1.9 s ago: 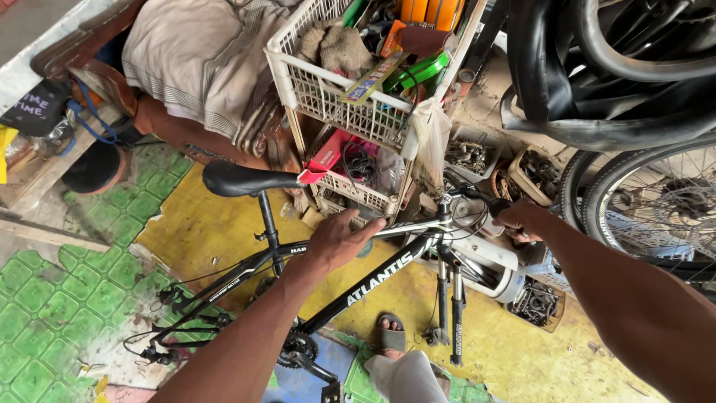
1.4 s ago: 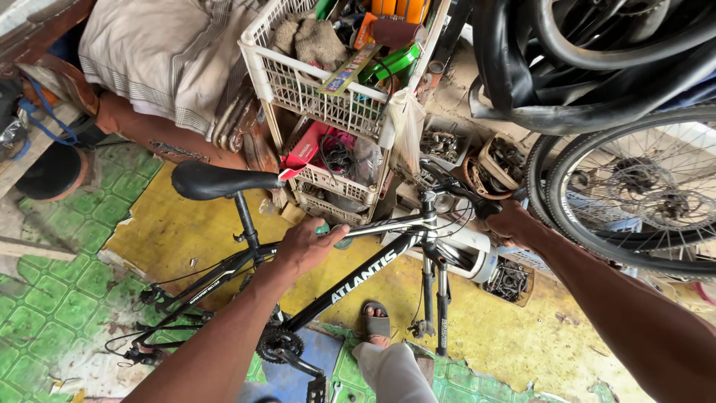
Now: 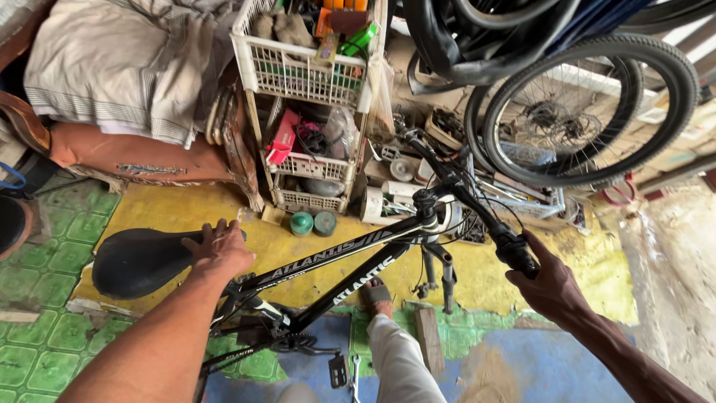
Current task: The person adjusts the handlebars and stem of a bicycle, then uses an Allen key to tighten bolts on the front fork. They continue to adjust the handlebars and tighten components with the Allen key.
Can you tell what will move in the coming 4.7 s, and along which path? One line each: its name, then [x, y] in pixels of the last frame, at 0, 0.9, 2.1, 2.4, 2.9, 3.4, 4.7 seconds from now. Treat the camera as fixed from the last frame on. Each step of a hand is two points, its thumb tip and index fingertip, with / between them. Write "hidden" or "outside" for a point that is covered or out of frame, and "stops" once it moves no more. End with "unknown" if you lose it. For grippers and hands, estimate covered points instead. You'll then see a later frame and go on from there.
black Atlantis bicycle without wheels: [330, 269] [340, 317] [345, 367] [343, 362] [339, 356] [348, 349] [350, 360]
left hand: [253, 256]/[235, 214] [238, 310]/[248, 276] [224, 358]/[233, 344] [217, 355]/[227, 337] [218, 334]/[230, 318] [233, 335]/[243, 318] [225, 361]/[241, 333]
right hand: [511, 277]/[528, 232] [539, 385]/[568, 339] outside outside outside outside outside

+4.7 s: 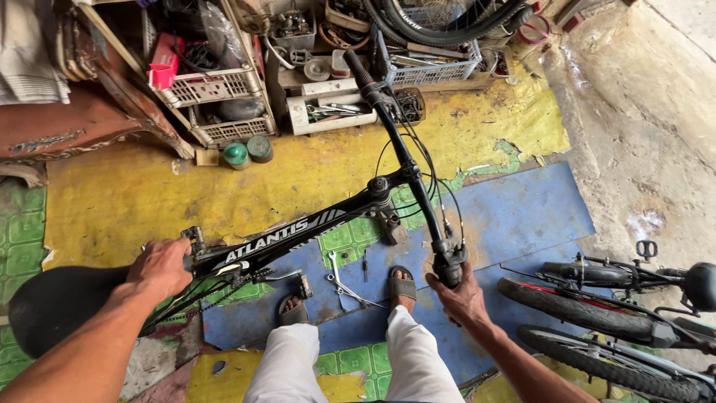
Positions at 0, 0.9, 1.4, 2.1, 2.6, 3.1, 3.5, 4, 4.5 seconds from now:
black Atlantis bicycle without wheels: [289, 237] [293, 243] [301, 239] [318, 235] [315, 231] [309, 235] [322, 225] [314, 231] [322, 226]
left hand: [175, 274]/[184, 250] [198, 288]/[191, 268] [250, 254]/[234, 242] [376, 183]/[369, 203] [384, 185]/[378, 205] [383, 187]/[374, 201] [385, 183]/[375, 202] [381, 188]/[375, 206] [385, 189]/[374, 208]
right hand: [428, 278]/[453, 265] [440, 253]/[486, 222] [395, 183]/[419, 192] [393, 192]/[410, 203] [400, 194]/[415, 206] [397, 195]/[414, 204] [402, 189]/[417, 201] [399, 194]/[416, 204] [400, 205]/[412, 194]

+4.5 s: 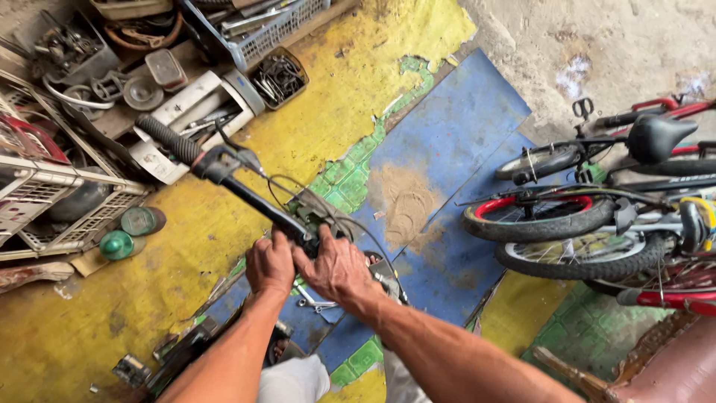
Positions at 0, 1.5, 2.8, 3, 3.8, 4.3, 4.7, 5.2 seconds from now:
black Atlantis bicycle without wheels: [224, 334] [229, 338] [230, 319] [234, 315] [225, 309] [212, 337] [211, 334] [227, 320]
right hand: [300, 259]/[308, 235] [299, 254]/[324, 246] [303, 252]/[331, 240] [317, 261]/[320, 245] [303, 240]/[330, 227] [290, 251]/[318, 242] [291, 253]/[320, 247] [293, 245]/[322, 235]

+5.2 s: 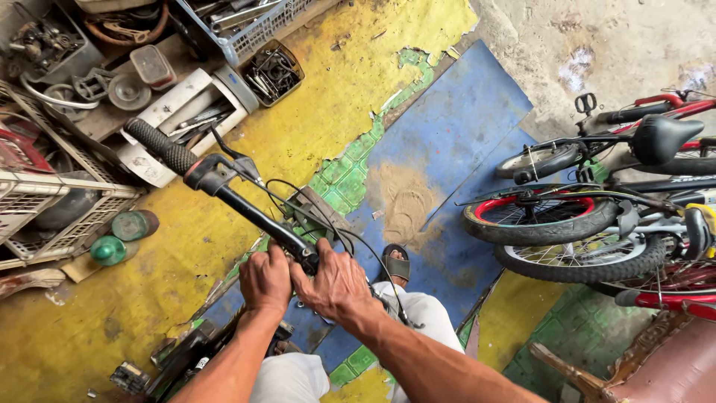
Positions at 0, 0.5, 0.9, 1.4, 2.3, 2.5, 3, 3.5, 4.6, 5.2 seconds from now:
black Atlantis bicycle without wheels: [224, 339] [217, 348] [222, 329] [213, 355] [222, 350] [225, 344] [228, 331] [227, 341] [227, 336] [218, 332]
left hand: [272, 238]/[279, 260] [271, 244]/[279, 262] [278, 231]/[282, 248] [272, 239]/[278, 259] [277, 245]/[283, 255] [277, 241]/[283, 260] [279, 230]/[279, 245] [275, 237]/[281, 254] [275, 233]/[282, 251] [264, 224]/[266, 241]
right hand: [292, 262]/[321, 249] [290, 270]/[321, 260] [300, 251]/[326, 242] [290, 267]/[320, 257] [293, 271]/[323, 250] [294, 266]/[323, 258] [293, 259]/[310, 237] [295, 263]/[325, 246] [295, 257]/[322, 248] [283, 254]/[311, 248]

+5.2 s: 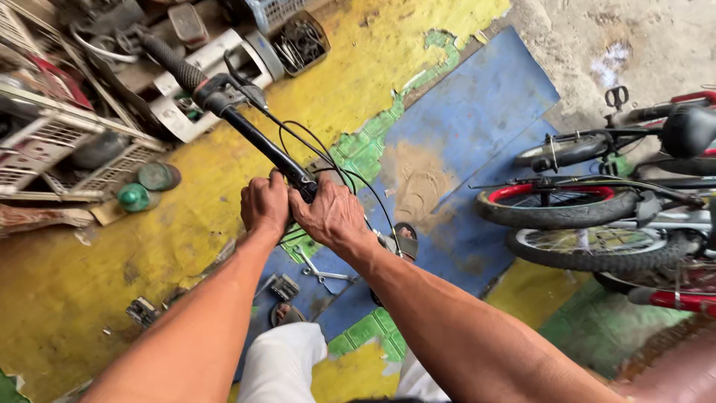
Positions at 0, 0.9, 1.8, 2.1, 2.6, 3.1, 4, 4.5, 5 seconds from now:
black Atlantis bicycle without wheels: [224, 263] [238, 296] [228, 293] [232, 298] [237, 287] [235, 297] [242, 277] [249, 274] [248, 268]
left hand: [277, 171]/[278, 191] [300, 232]/[282, 227] [323, 226]/[285, 219] [385, 229]/[359, 237] [399, 218]/[375, 218] [383, 217]/[370, 220] [225, 307]/[196, 291] [219, 321]/[210, 301] [228, 308]/[205, 280]
right hand: [291, 192]/[319, 194] [290, 205]/[323, 200] [270, 194]/[296, 166] [266, 199]/[311, 196] [348, 177]/[363, 162] [327, 215]/[340, 193] [338, 185]/[362, 182] [354, 191]/[376, 192] [343, 185]/[369, 188]

